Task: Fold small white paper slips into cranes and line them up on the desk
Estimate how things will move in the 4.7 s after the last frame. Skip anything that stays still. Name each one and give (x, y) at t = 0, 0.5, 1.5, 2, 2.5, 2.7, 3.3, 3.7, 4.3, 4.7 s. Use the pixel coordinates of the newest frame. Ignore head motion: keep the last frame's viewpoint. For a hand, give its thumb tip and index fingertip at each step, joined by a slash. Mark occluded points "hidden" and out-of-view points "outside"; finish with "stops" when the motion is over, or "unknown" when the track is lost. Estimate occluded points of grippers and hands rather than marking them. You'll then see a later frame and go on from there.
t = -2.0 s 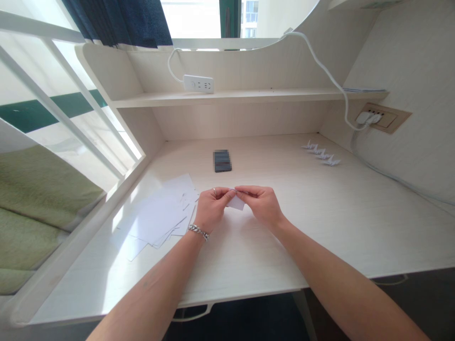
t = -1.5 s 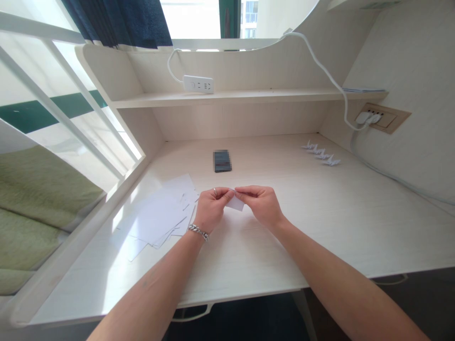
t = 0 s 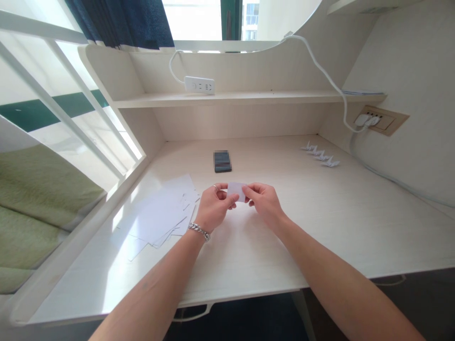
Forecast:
small folded white paper: (237, 192) (240, 191) (236, 199) (236, 204) (236, 206) (235, 206) (235, 206) (237, 208) (238, 205) (237, 202)
left hand: (240, 195)/(232, 189) (238, 193)/(231, 188) (235, 194)/(232, 194) (237, 201)/(235, 199) (234, 201)/(234, 198) (234, 200)/(234, 199) (233, 201)/(234, 200) (235, 202)/(235, 200) (233, 200)/(237, 199) (234, 196)/(233, 188)
right hand: (242, 186)/(242, 194) (245, 183)/(247, 190) (238, 195)/(240, 198) (238, 200)/(235, 198) (240, 201)/(236, 197) (240, 202)/(237, 198) (240, 198)/(237, 198) (237, 200)/(235, 200) (237, 199)/(236, 199) (237, 196)/(237, 194)

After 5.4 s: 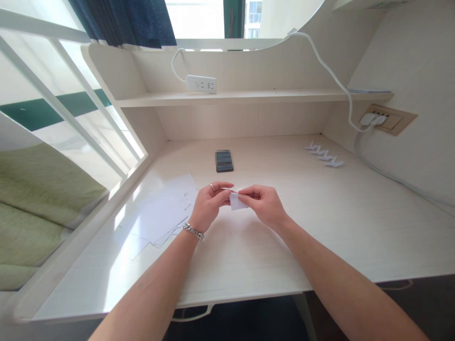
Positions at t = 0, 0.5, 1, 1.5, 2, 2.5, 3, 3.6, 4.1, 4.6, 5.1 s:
small folded white paper: (237, 201) (238, 202) (237, 204) (238, 205) (237, 205) (238, 207) (236, 206) (232, 201) (234, 203) (232, 203) (228, 198)
left hand: (233, 193)/(233, 188) (236, 192)/(233, 186) (236, 195)/(233, 189) (235, 196)/(234, 188) (236, 196)/(232, 190) (237, 198)/(234, 190) (237, 195)/(230, 189) (233, 192)/(221, 185) (235, 193)/(225, 186) (235, 192)/(223, 186) (225, 186)/(214, 181)
right hand: (238, 197)/(238, 195) (239, 196)/(238, 195) (238, 199)/(238, 199) (239, 201)/(239, 199) (239, 200)/(239, 198) (240, 200)/(240, 206) (238, 200)/(240, 206) (238, 199)/(240, 205) (239, 199)/(240, 203) (244, 203)/(245, 207) (242, 194)/(242, 198)

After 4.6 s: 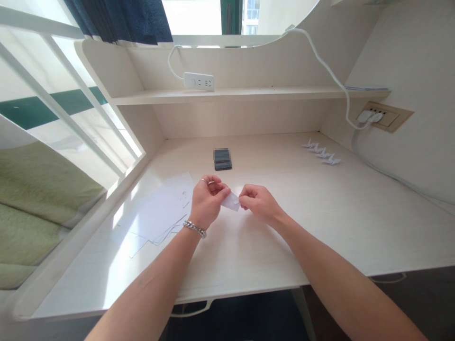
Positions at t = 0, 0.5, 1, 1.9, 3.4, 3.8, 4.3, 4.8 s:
small folded white paper: (230, 201) (227, 195) (237, 209) (232, 200) (236, 198) (237, 199) stops
left hand: (234, 190)/(221, 183) (224, 184)/(212, 179) (233, 203)/(233, 208) (234, 189)/(232, 195) (238, 196)/(238, 193) (239, 196)/(238, 196) (239, 197)/(240, 199) (240, 198)/(240, 201)
right hand: (242, 200)/(243, 204) (240, 192)/(240, 196) (241, 201)/(241, 206) (238, 198)/(239, 204) (243, 197)/(243, 194) (244, 195)/(242, 192) stops

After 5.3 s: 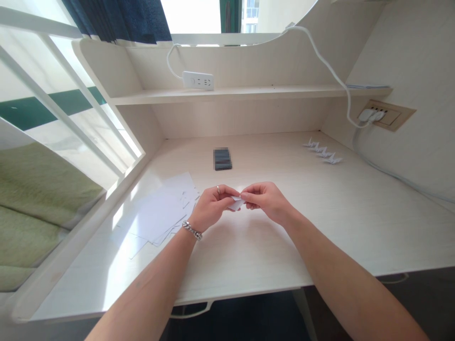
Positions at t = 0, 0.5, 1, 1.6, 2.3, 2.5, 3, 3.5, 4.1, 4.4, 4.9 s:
small folded white paper: (237, 203) (236, 199) (236, 201) (236, 202) (234, 196) stops
left hand: (238, 199)/(240, 198) (236, 192)/(234, 191) (235, 197)/(237, 192) (234, 197)/(236, 197) (234, 189)/(233, 186) (238, 194)/(232, 188) (236, 190)/(234, 195) (234, 189)/(233, 193) (232, 188)/(231, 193) (234, 189)/(232, 194) (237, 193)/(234, 198)
right hand: (240, 196)/(240, 199) (240, 193)/(239, 195) (238, 196)/(237, 199) (237, 197)/(237, 201) (238, 193)/(238, 198) (237, 193)/(237, 197) (238, 191)/(238, 198) (242, 190)/(242, 199) (243, 187)/(244, 197) (241, 193)/(243, 198) (239, 196)/(239, 201)

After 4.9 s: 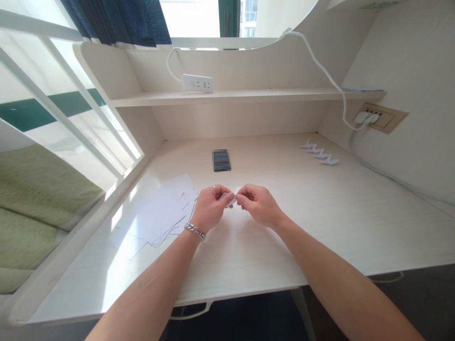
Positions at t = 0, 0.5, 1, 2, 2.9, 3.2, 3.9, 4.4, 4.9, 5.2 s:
small folded white paper: (234, 198) (233, 199) (232, 197) (231, 198) (234, 198) (240, 203) stops
left hand: (235, 194)/(233, 199) (236, 191)/(234, 198) (232, 192)/(231, 196) (235, 197)/(235, 201) (236, 195)/(235, 199) (234, 202)/(236, 207) (242, 202)/(240, 207) stops
right hand: (238, 196)/(238, 202) (239, 195)/(239, 201) (239, 195)/(239, 200) (241, 198)/(240, 203) (241, 192)/(240, 196) (244, 193)/(245, 197) (244, 190)/(244, 194) stops

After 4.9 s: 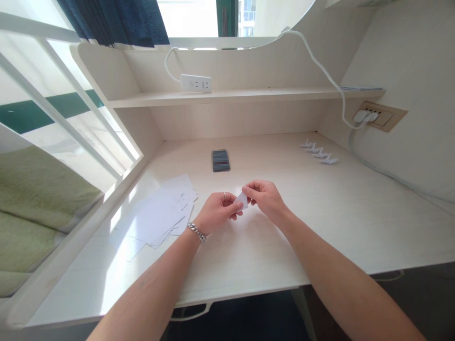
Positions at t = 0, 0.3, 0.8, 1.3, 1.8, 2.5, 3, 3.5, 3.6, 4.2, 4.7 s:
small folded white paper: (242, 200) (242, 202) (241, 201) (237, 194) (238, 190) (235, 195) (233, 199) (227, 193) (229, 194) (231, 196) (232, 197)
left hand: (245, 204)/(241, 209) (243, 204)/(241, 210) (243, 202)/(241, 208) (239, 199)/(237, 197) (235, 194)/(236, 199) (233, 192)/(235, 195) (235, 191)/(235, 198) (229, 187)/(232, 191) (230, 188)/(234, 191) (234, 190)/(238, 191) (232, 188)/(235, 195)
right hand: (243, 187)/(244, 194) (242, 190)/(243, 194) (241, 191)/(242, 198) (240, 195)/(237, 201) (238, 198)/(239, 199) (239, 190)/(237, 198) (238, 191)/(238, 196) (232, 189)/(229, 185) (234, 189)/(229, 185) (234, 188)/(231, 188) (236, 188)/(235, 192)

